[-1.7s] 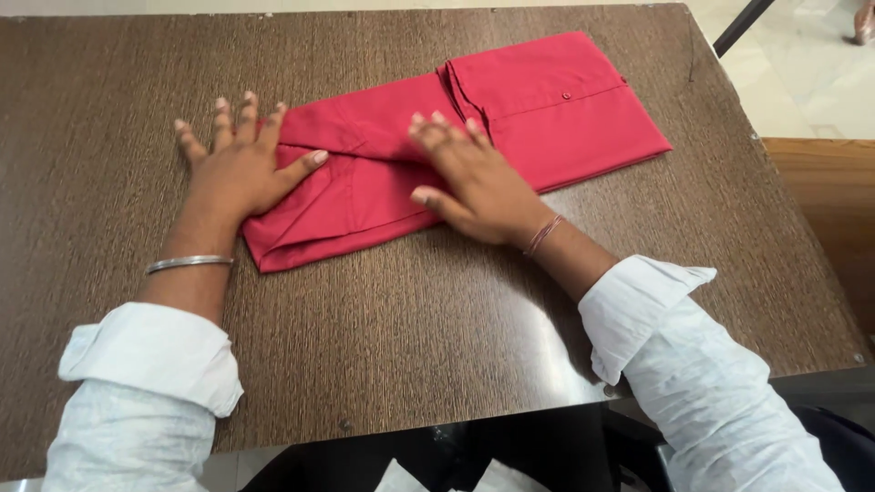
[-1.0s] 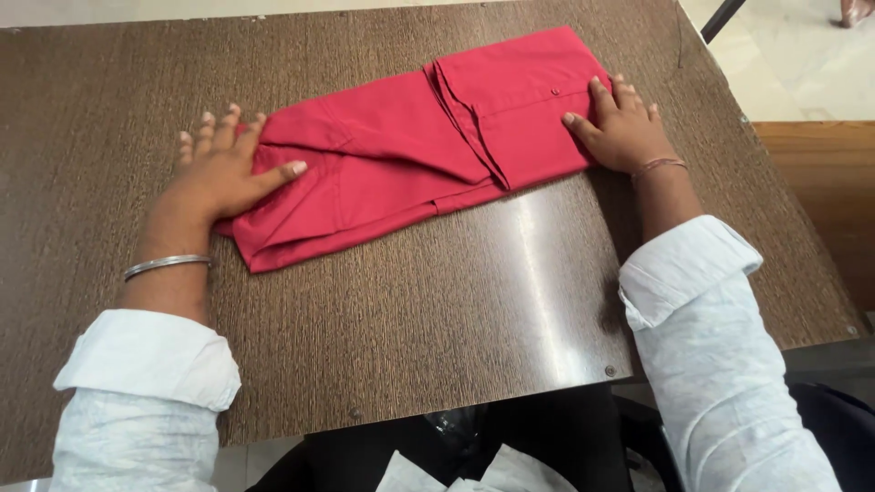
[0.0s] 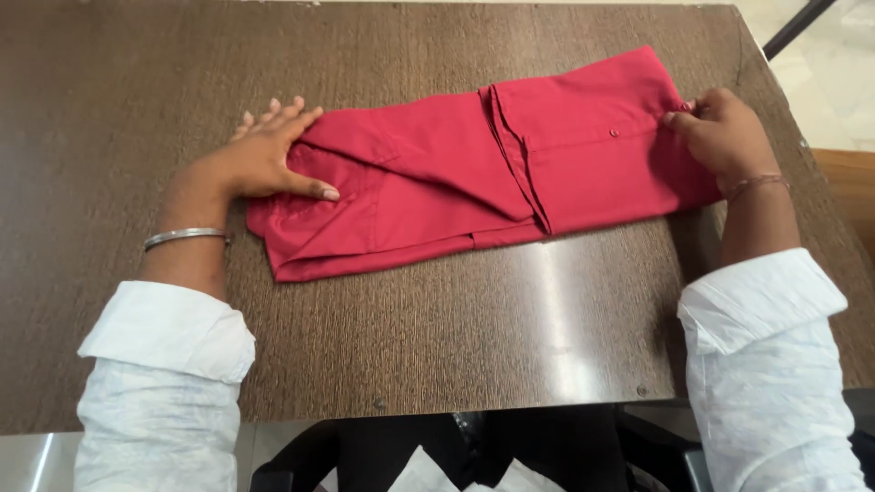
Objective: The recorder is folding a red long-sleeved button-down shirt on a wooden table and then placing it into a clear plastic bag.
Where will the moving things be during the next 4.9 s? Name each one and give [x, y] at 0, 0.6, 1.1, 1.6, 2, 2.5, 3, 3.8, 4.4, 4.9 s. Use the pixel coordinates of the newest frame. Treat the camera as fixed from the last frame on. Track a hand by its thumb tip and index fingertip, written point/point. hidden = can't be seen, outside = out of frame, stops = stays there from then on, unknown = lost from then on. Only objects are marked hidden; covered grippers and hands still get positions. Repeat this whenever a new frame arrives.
red button-down shirt: [485, 168] [487, 165] [567, 173] [630, 147] [528, 155] [528, 153] [522, 159] [526, 169] [512, 173] [529, 168]
left hand: [327, 195]/[310, 103] [336, 197]/[322, 107] [400, 184]/[383, 106] [438, 219]/[422, 127] [443, 231]/[413, 133] [442, 232]/[417, 135] [446, 233]/[424, 136] [428, 215]/[417, 132] [517, 163]/[496, 94] [509, 161]/[473, 90]
right hand: [664, 116]/[677, 112] [672, 110]/[672, 117] [761, 87]/[761, 94] [693, 38]/[685, 13] [439, 165]/[444, 129] [435, 170]/[452, 148] [547, 86]/[544, 60] [542, 141]/[544, 95] [531, 147]/[544, 93] [547, 131]/[563, 87]

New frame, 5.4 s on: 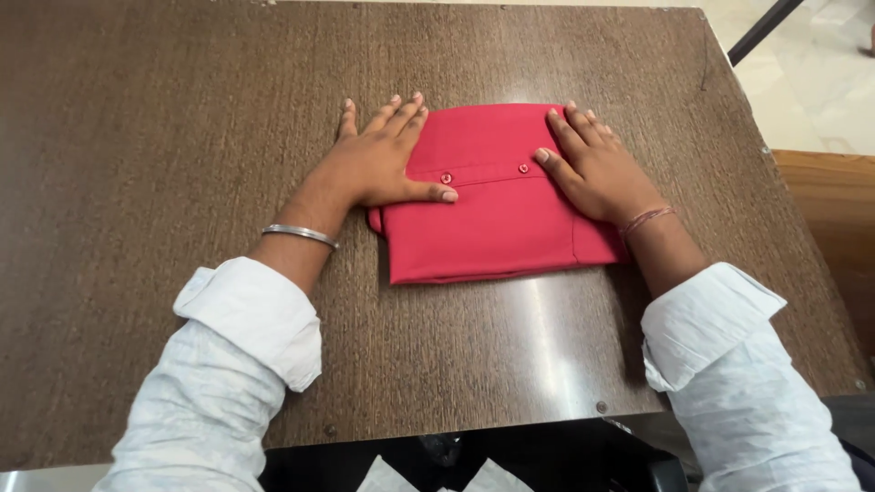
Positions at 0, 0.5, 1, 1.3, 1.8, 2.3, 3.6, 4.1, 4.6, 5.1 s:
red button-down shirt: [495, 191] [477, 171] [476, 163] [481, 157] [485, 149] [473, 155] [468, 161] [472, 156] [475, 181] [476, 165]
left hand: [451, 196]/[418, 105] [482, 252]/[476, 132] [461, 261]/[463, 136] [460, 253]/[448, 125] [401, 122]/[363, 53] [364, 127]/[334, 163] [374, 134]/[365, 123] [379, 125]/[374, 116] [390, 157]/[385, 132] [384, 137]/[381, 115]
right hand: [542, 151]/[556, 108] [471, 219]/[482, 141] [487, 240]/[481, 147] [519, 230]/[508, 134] [574, 137]/[588, 87] [558, 136]/[566, 116] [581, 133]/[577, 150] [578, 138]/[572, 150] [563, 157]/[572, 177] [568, 152]/[564, 160]

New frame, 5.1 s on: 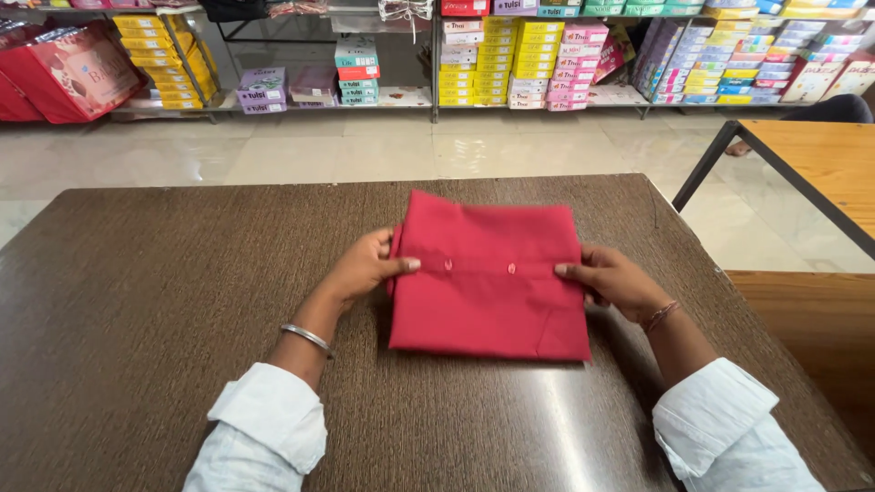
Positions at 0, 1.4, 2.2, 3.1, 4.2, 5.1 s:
red button-down shirt: [489, 280] [473, 257] [471, 258] [460, 249] [465, 237] [427, 346]
left hand: [420, 262]/[416, 247] [435, 310]/[437, 291] [406, 294]/[416, 287] [384, 291]/[400, 289] [447, 281]/[426, 232] [389, 277]/[409, 255]
right hand: [561, 267]/[559, 274] [508, 324]/[500, 303] [532, 315]/[519, 300] [550, 306]/[532, 302] [474, 281]/[485, 226] [460, 304]/[457, 290]

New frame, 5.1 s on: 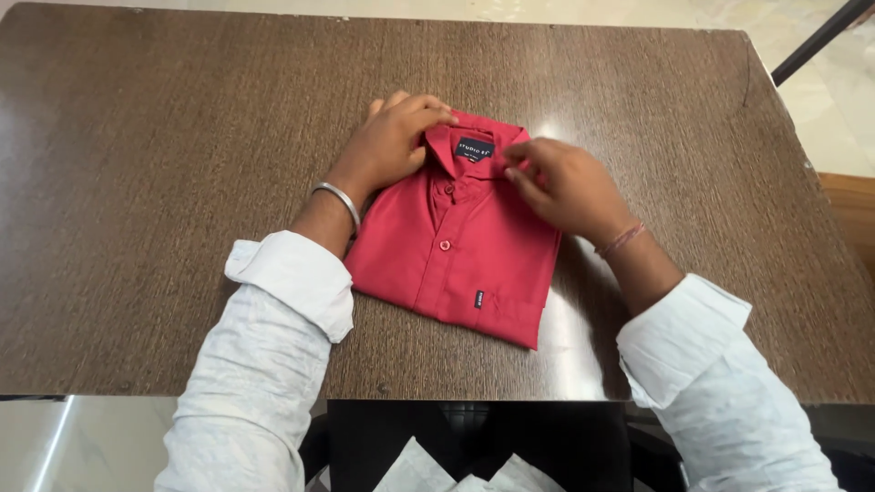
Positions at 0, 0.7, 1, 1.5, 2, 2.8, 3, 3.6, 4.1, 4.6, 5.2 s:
red button-down shirt: [458, 230] [463, 233] [464, 240] [467, 241] [465, 240] [468, 247] [468, 247] [471, 246] [471, 245] [469, 248] [471, 254]
left hand: [422, 146]/[449, 122] [431, 185]/[438, 177] [446, 184]/[435, 180] [492, 205]/[470, 187] [493, 213]/[484, 195] [489, 219]/[484, 211] [490, 222]/[484, 209] [490, 221]/[484, 209] [490, 214]/[486, 200] [455, 138]/[452, 113] [459, 156]/[448, 119]
right hand: [504, 187]/[502, 170] [500, 196]/[496, 180] [506, 206]/[492, 197] [499, 208]/[495, 186] [525, 194]/[516, 175] [545, 181]/[528, 166] [542, 187]/[521, 161] [544, 178]/[525, 145] [542, 178]/[524, 149] [507, 195]/[521, 130] [497, 198]/[518, 127]

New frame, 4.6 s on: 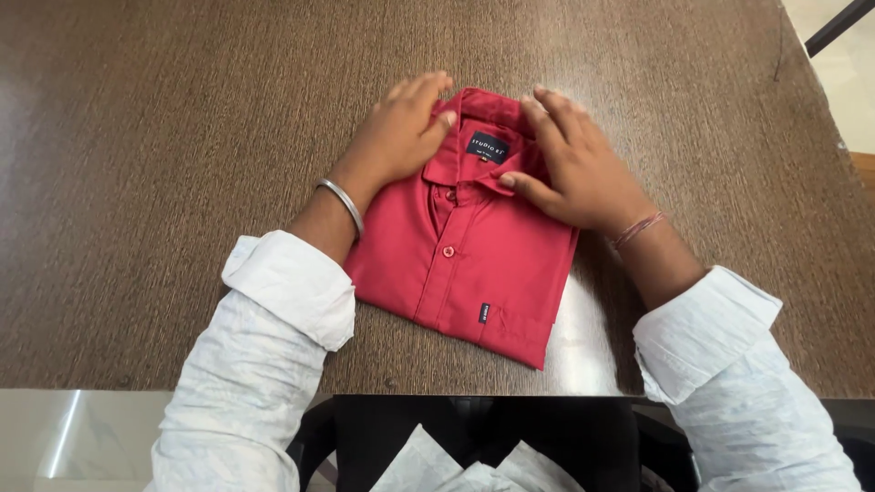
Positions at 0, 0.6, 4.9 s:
red button-down shirt: [468, 232] [470, 238] [514, 225]
left hand: [452, 114]/[449, 86] [457, 133]/[445, 92] unknown
right hand: [508, 176]/[523, 106] [497, 179]/[520, 101] [548, 119]/[566, 88]

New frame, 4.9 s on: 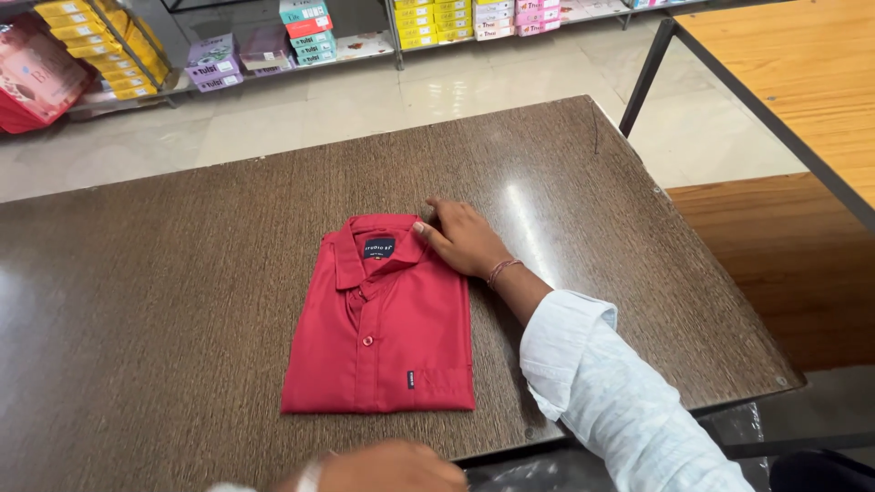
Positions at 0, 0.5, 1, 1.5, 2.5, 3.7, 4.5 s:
clear plastic bag: hidden [347, 231] [403, 300] [388, 342] [388, 369] [387, 361] [390, 360]
right hand: [418, 227]/[432, 199] [428, 244]/[425, 216] [483, 179]/[449, 183] [459, 210]/[444, 202] [447, 220]/[442, 212] [461, 225]/[463, 229] [489, 179]/[484, 193]

